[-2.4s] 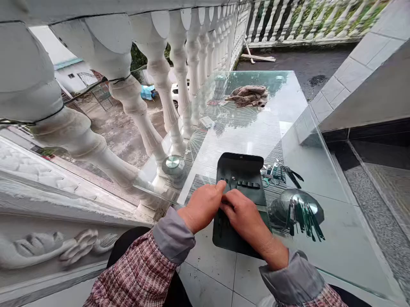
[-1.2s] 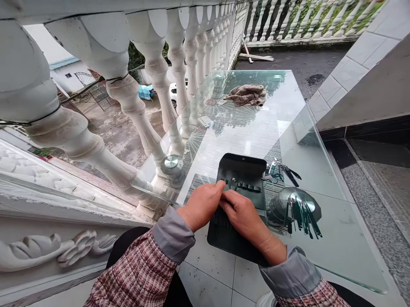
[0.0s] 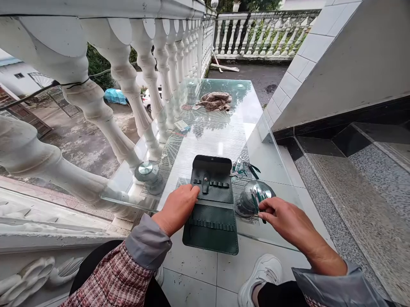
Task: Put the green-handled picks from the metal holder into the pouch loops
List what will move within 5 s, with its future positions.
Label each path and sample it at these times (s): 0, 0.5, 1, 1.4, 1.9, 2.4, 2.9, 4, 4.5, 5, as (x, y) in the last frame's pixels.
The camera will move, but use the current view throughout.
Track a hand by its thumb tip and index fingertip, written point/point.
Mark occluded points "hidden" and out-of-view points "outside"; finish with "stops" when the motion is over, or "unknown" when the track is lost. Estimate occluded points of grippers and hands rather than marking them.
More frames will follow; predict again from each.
green pick with long flat blade: hidden hidden (269, 211) (253, 204) (207, 207) (199, 203) (196, 209) (194, 218) stops
right hand: (262, 213)/(261, 212) (264, 212)/(269, 215) (274, 211)/(274, 218) (250, 204)/(249, 188) (206, 207)/(205, 195) (200, 202)/(196, 194) (197, 197)/(193, 197) (197, 204)/(197, 209) (229, 196)/(225, 196) (251, 205)/(251, 208)

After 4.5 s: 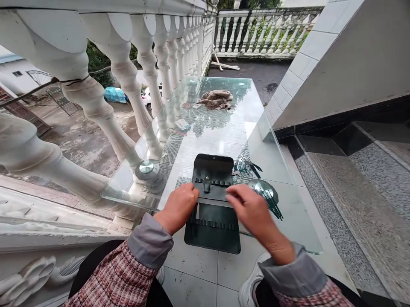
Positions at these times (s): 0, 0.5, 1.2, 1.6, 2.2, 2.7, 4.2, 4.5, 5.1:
green pick with short flat tip: hidden hidden (252, 201) (251, 192) (261, 194) (216, 197) (208, 212) (209, 218) (210, 223)
right hand: (231, 195)/(227, 195) (253, 204)/(253, 207) (256, 206)/(255, 211) (254, 196)/(253, 197) (258, 193)/(259, 195) (214, 200)/(217, 186) (213, 207)/(210, 211) (212, 212)/(207, 210) (212, 215)/(208, 209)

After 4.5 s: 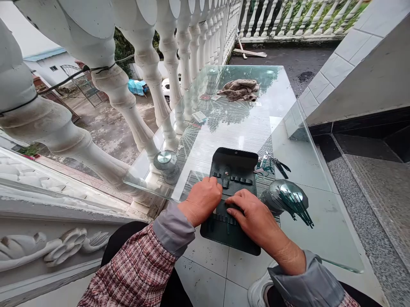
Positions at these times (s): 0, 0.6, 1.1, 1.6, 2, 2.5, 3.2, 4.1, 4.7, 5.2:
green-handled metal pick: hidden hidden hidden hidden hidden hidden (284, 196) (284, 195) (237, 204) (234, 206)
right hand: (231, 207)/(226, 205) (230, 210)/(226, 204) (232, 212)/(227, 203) (233, 211)/(225, 202) (234, 208)/(227, 201) (296, 197)/(293, 201) (291, 196)/(288, 200) (285, 190)/(278, 189) (240, 197)/(236, 189) (235, 198)/(232, 191)

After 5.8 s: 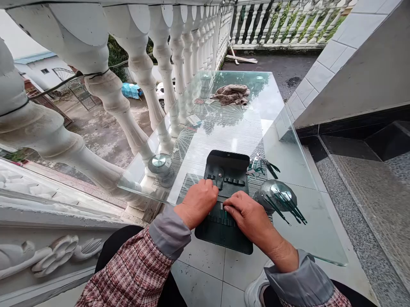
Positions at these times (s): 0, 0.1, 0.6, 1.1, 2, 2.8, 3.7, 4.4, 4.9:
thin green-handled pick: hidden hidden hidden hidden hidden (279, 207) (281, 193) (239, 202) (233, 206)
right hand: (227, 205)/(223, 208) (228, 206)/(224, 209) (228, 222)/(236, 220) (227, 238)/(234, 230) (231, 232)/(235, 225) (283, 198)/(281, 203) (284, 190)/(279, 183) (237, 201)/(235, 191) (235, 198)/(231, 194)

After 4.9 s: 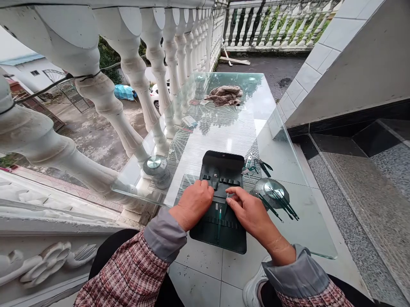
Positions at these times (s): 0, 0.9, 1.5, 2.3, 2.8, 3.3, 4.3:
thin green-handled pick: (227, 206) (221, 221) (220, 226) stops
right hand: (229, 198)/(225, 194) (227, 210)/(220, 210) (224, 212)/(222, 207) (217, 251)/(220, 229) (209, 243)/(216, 227) (215, 222)/(215, 206) (219, 230)/(220, 220)

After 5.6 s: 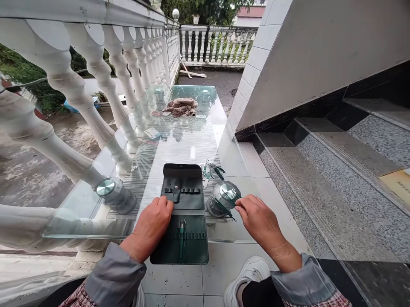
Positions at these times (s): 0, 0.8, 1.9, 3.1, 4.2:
dark green pick: hidden (230, 204) (230, 213) (211, 221) (194, 216)
left hand: (160, 209)/(165, 214) (162, 213)/(165, 217) (160, 217)/(164, 219) (161, 217)/(166, 219) (165, 216)/(167, 217)
right hand: (239, 206)/(237, 209) (235, 206)/(237, 210) (238, 213)/(237, 217) (210, 217)/(210, 216) (191, 215)/(188, 207)

